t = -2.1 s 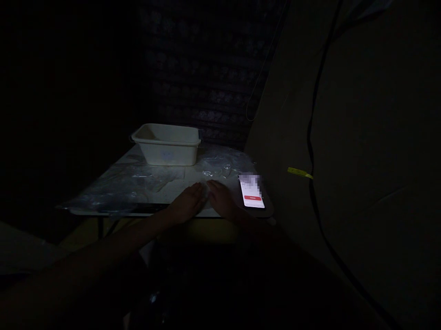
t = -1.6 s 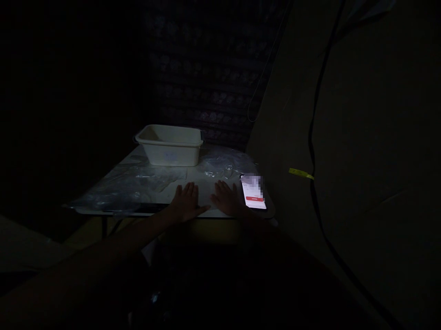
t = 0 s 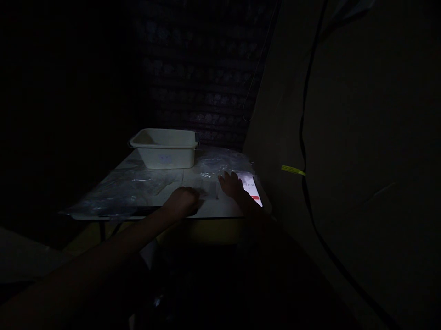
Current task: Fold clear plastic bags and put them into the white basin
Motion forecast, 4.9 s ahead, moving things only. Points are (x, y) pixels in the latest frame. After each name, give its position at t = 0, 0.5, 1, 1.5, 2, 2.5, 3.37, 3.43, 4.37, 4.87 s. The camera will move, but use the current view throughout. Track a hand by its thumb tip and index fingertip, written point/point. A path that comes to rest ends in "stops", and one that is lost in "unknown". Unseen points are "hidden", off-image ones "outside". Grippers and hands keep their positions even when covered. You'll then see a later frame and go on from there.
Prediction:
small folded clear plastic bag: (208, 191) (203, 180) (191, 192) (191, 196) (194, 188) (197, 193) (196, 198) (197, 198) (199, 190) (193, 185)
left hand: (199, 202)/(194, 203) (190, 178)/(192, 179) (180, 181)/(186, 191) (183, 191)/(185, 190) (182, 191)/(185, 186) (181, 190)/(185, 188) (199, 213)/(196, 194) (200, 213)/(195, 193) unknown
right hand: (219, 177)/(224, 174) (225, 168)/(212, 175) (209, 184)/(199, 187) (210, 189)/(208, 187) (212, 189)/(208, 185) (215, 189)/(210, 186) (193, 203)/(197, 190) (196, 202)/(200, 189) (207, 184)/(206, 185) (207, 177)/(204, 180)

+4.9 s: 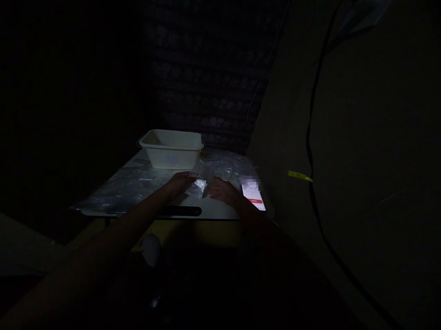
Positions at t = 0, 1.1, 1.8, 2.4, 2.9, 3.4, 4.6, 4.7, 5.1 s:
small folded clear plastic bag: (198, 186) (205, 189) (199, 198) (200, 199) (201, 196) (201, 190) (210, 176) stops
left hand: (199, 180)/(200, 179) (196, 186)/(200, 185) (206, 213)/(206, 190) (205, 214)/(205, 192) (202, 205)/(203, 192) (194, 183)/(196, 184) (200, 181)/(199, 178) (193, 171)/(193, 165) (173, 158)/(174, 145)
right hand: (212, 178)/(209, 182) (214, 187)/(210, 184) (197, 197)/(198, 187) (196, 200)/(199, 189) (201, 192)/(199, 190) (208, 186)/(207, 188) (213, 175)/(213, 176) stops

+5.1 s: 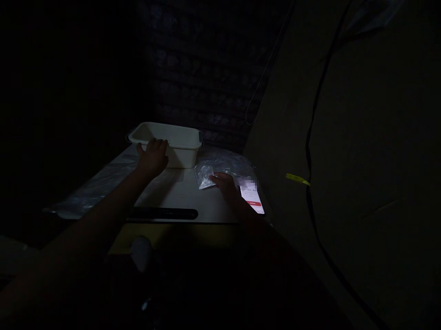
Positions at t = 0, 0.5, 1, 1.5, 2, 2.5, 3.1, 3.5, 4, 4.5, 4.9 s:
small folded clear plastic bag: (207, 178) (179, 161) (178, 165) (177, 162) hidden hidden hidden hidden hidden hidden hidden
clear plastic bag: hidden hidden hidden hidden (220, 168) (220, 167) (211, 173) (205, 172) (194, 173) (183, 179) (181, 180)
left hand: (167, 156)/(168, 141) (155, 176)/(159, 173) (159, 182)/(161, 181) (156, 176)/(160, 175) (167, 166)/(166, 147) (169, 163)/(165, 141) (197, 172)/(197, 173) (184, 168)/(184, 169) (181, 160)/(180, 161) (172, 161)/(174, 160) (176, 163)/(182, 161)
right hand: (210, 176)/(211, 178) (190, 158)/(187, 159) (184, 159)/(182, 158) (185, 140)/(180, 138) (229, 169)/(225, 166) (230, 175)/(227, 175) (211, 174)/(207, 167) (212, 189)/(212, 183) (206, 190)/(205, 174) (193, 198)/(198, 167) (185, 196)/(198, 166)

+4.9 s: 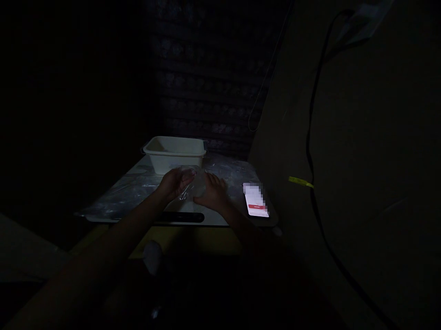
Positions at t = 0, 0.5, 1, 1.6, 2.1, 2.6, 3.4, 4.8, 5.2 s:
clear plastic bag: (188, 186) (192, 187) (195, 186) (208, 183) (206, 200) (210, 201) (206, 203) (206, 206) (210, 206)
left hand: (184, 171)/(189, 168) (183, 165)/(191, 169) (183, 165)/(193, 167) (198, 184)/(196, 175) (185, 173)/(184, 173) (202, 203)/(200, 207) (209, 229)/(212, 213) (197, 206)/(197, 204) (199, 205)/(197, 195)
right hand: (193, 200)/(203, 172) (201, 186)/(199, 184) (198, 184)/(196, 183) (223, 166)/(209, 166) (225, 188)/(226, 191) (228, 190)/(229, 190) (221, 188)/(217, 183) (223, 194)/(219, 192) unknown

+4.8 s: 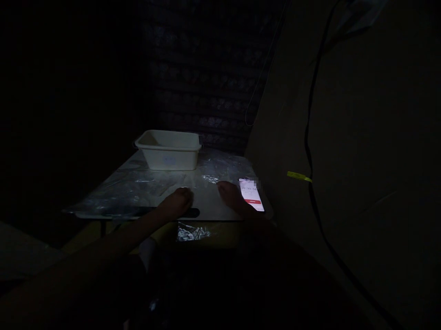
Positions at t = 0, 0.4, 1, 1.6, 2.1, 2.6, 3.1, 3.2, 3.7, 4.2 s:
left hand: (193, 201)/(193, 199) (194, 200)/(193, 190) (201, 214)/(204, 199) (213, 225)/(221, 213) (214, 225)/(217, 219) (219, 235)/(218, 228) (203, 199)/(206, 188) (204, 196)/(207, 187) (198, 187)/(201, 182) (210, 207)/(210, 193)

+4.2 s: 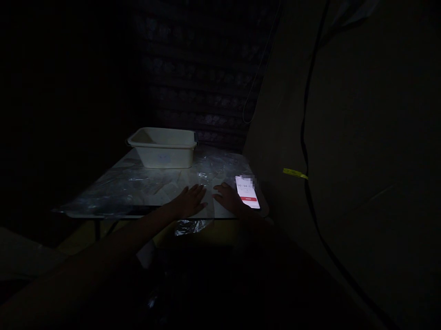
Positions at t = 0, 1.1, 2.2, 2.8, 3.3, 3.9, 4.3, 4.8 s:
left hand: (206, 205)/(206, 191) (202, 198)/(204, 188) (203, 194)/(200, 183) (202, 194)/(200, 183) unknown
right hand: (213, 195)/(212, 189) (212, 212)/(210, 192) (210, 204)/(212, 188) (216, 216)/(212, 191) (213, 200)/(209, 196) (212, 199)/(210, 192) (208, 203)/(205, 198) (208, 201)/(206, 200)

